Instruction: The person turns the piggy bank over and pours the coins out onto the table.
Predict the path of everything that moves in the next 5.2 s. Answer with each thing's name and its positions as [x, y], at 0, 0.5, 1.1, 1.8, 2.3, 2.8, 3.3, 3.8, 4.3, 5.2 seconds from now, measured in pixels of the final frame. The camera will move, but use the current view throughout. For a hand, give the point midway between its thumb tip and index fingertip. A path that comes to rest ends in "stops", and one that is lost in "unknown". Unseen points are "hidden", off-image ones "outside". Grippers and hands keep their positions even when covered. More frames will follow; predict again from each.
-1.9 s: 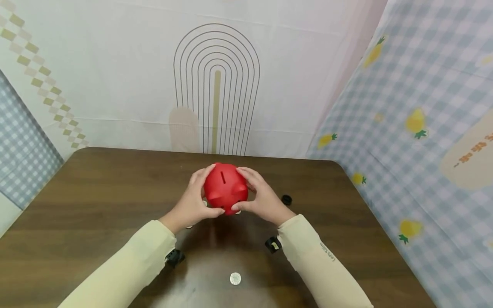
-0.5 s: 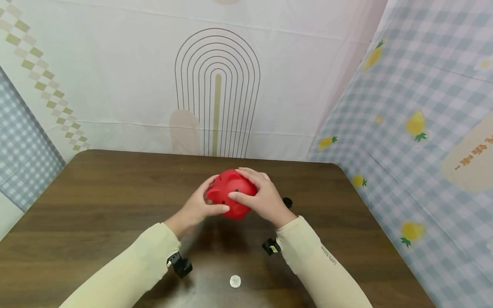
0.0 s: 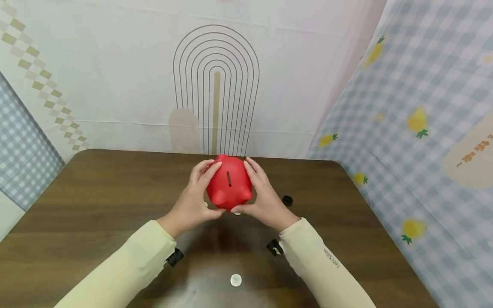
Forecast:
red piggy bank: [229, 182] [227, 182] [226, 186] [226, 195] [225, 194] [224, 197] [225, 193] [222, 188] stops

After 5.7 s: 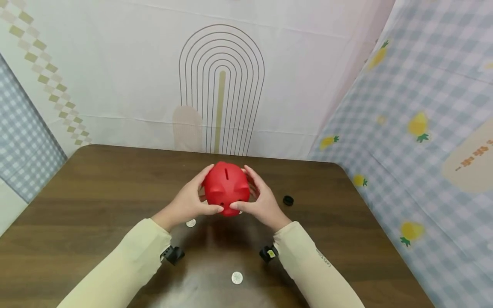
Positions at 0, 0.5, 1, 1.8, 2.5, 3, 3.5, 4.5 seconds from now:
red piggy bank: [226, 188] [224, 189] [223, 196] [227, 181] stops
left hand: [222, 186] [220, 189] [221, 189] [224, 172] [225, 177] [224, 179] [225, 177] [224, 174]
right hand: [238, 185] [233, 190] [235, 191] [241, 173] [240, 178] [239, 180] [239, 179] [238, 176]

